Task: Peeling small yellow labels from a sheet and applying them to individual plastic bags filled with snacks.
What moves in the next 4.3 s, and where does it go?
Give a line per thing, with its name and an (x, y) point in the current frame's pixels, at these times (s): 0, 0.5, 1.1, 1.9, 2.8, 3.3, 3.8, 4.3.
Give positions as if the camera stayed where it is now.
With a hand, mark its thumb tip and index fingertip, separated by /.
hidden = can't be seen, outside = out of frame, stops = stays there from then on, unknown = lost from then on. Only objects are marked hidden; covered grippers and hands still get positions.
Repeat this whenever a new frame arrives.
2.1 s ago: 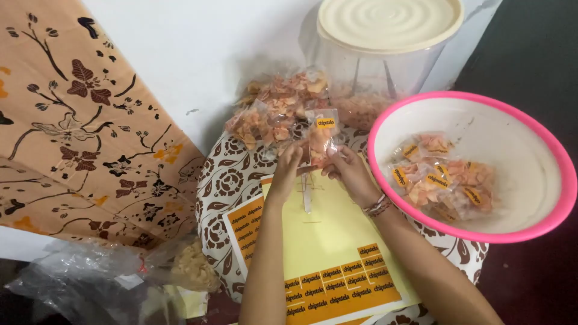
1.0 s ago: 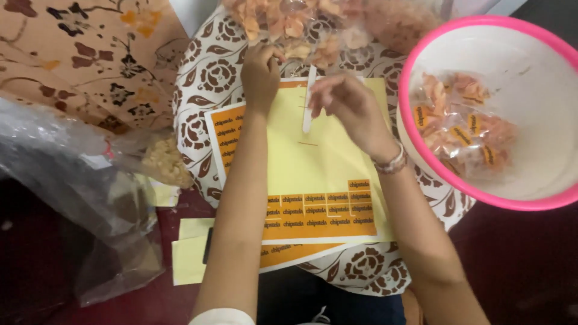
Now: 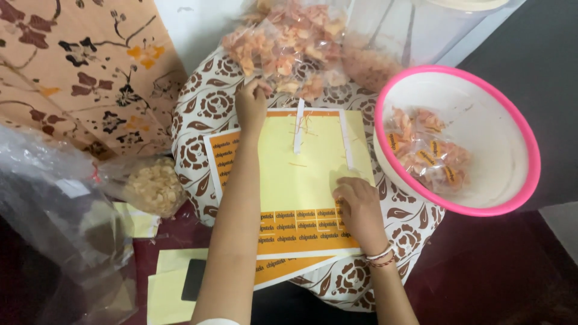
left hand: (260, 92)/(271, 93) (259, 92)/(272, 94) (299, 105)/(301, 97) (291, 95)/(299, 99) (301, 89)/(304, 88) (300, 101)/(309, 94) (310, 103)/(314, 90) (303, 118)/(308, 110)

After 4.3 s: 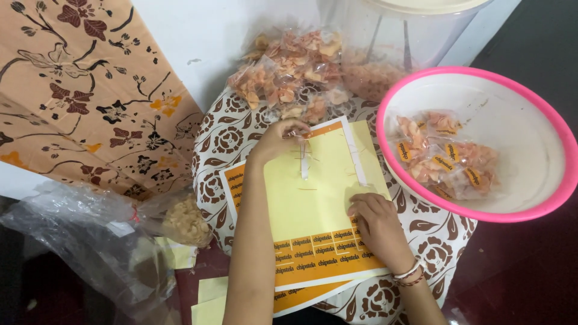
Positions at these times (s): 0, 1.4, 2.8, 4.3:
white paper strip: (304, 157) (305, 156) (309, 169) hidden
left hand: (305, 141)/(309, 132) (306, 139)/(313, 127) (299, 148)/(307, 153) (246, 129)/(244, 119)

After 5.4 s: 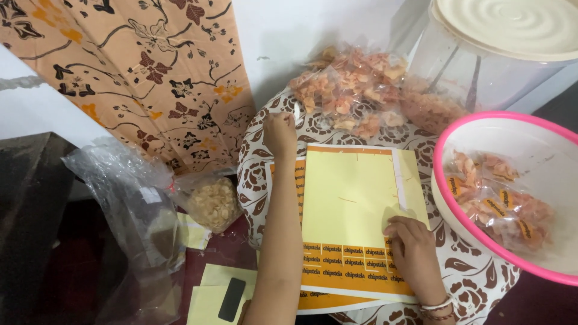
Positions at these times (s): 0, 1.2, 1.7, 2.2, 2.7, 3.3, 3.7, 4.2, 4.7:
white paper strip: (296, 111) (309, 124) hidden hidden hidden hidden hidden hidden hidden
left hand: (290, 117)/(293, 120) (296, 112)/(293, 114) (304, 118)/(306, 111) (299, 119)/(306, 114) stops
right hand: (400, 237)/(388, 234) (398, 237)/(387, 233) (397, 237)/(386, 230) (400, 244)/(389, 240) (389, 236)/(404, 236) (413, 232)/(413, 237) (398, 235)/(408, 240) (405, 240)/(387, 232) (401, 237)/(390, 237)

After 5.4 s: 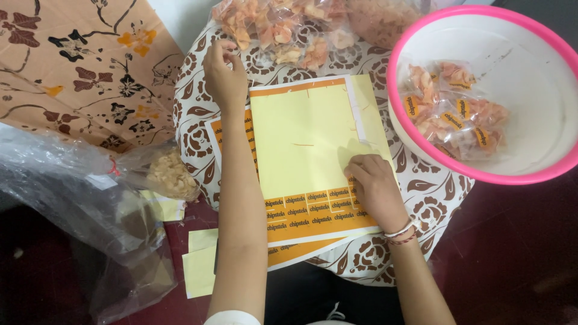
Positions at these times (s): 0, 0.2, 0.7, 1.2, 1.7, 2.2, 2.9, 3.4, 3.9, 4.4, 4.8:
small clear bag of chips: (315, 54) (315, 54) (315, 54) (315, 54) (315, 54) (315, 54) (315, 54) (315, 54) (315, 54) (316, 51) (316, 39)
small yellow chipstela label: hidden hidden hidden hidden hidden hidden (360, 185) (360, 184) (355, 158) hidden hidden
left hand: (227, 57)/(235, 49) (227, 57)/(235, 50) (228, 58)/(235, 50) (226, 58)/(233, 50) (222, 61)/(226, 53) (223, 63)/(229, 55) (223, 63)/(228, 55) (223, 63)/(228, 55) (223, 63)/(227, 55) (225, 55)/(230, 50) (291, 43)/(284, 29)
right hand: (366, 177)/(350, 176) (369, 179)/(354, 180) (368, 180)/(353, 180) (368, 181)/(349, 177) (355, 178)/(348, 175) (363, 178)/(356, 183) (361, 182)/(355, 185) (355, 179)/(360, 186) (365, 150)/(355, 151) (320, 68)/(342, 20) (323, 58)/(363, 17)

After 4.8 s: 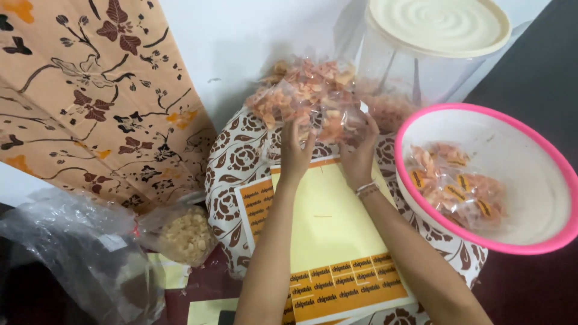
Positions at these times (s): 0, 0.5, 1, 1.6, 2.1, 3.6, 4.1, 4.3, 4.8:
small clear bag of chips: (332, 126) (324, 137) (332, 151) (326, 145) (337, 146) stops
small yellow chipstela label: hidden hidden (349, 134) (356, 123) (353, 131) (351, 134) (347, 132) stops
left hand: (314, 130)/(309, 120) (320, 134)/(314, 122) (347, 149)/(346, 128) (327, 134)/(326, 126) (336, 133)/(335, 128) (337, 132)/(338, 129) (337, 131)/(337, 129) (337, 131)/(339, 129) (341, 135)/(336, 128)
right hand: (338, 141)/(370, 113) (338, 136)/(378, 111) (346, 133)/(377, 103) (361, 125)/(369, 124) (354, 134)/(360, 114) (349, 135)/(352, 119) (346, 137)/(353, 119) (346, 138)/(360, 115) (347, 137)/(365, 113)

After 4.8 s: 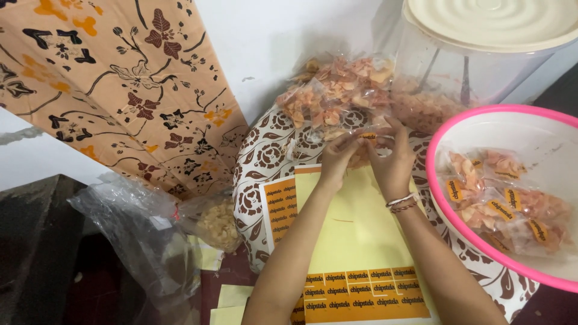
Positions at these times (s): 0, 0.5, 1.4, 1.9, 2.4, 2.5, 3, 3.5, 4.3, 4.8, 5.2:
left hand: (363, 139)/(359, 131) (361, 138)/(360, 134) (359, 134)/(357, 132) (357, 134)/(360, 136) (355, 134)/(357, 132) (356, 133)/(358, 132) (359, 132)/(361, 130) (354, 131)/(357, 130) (365, 137)/(361, 133) (367, 138)/(363, 134) (361, 134)/(360, 134)
right hand: (368, 142)/(388, 117) (370, 140)/(394, 115) (371, 140)/(397, 118) (370, 140)/(391, 123) (372, 136)/(373, 135) stops

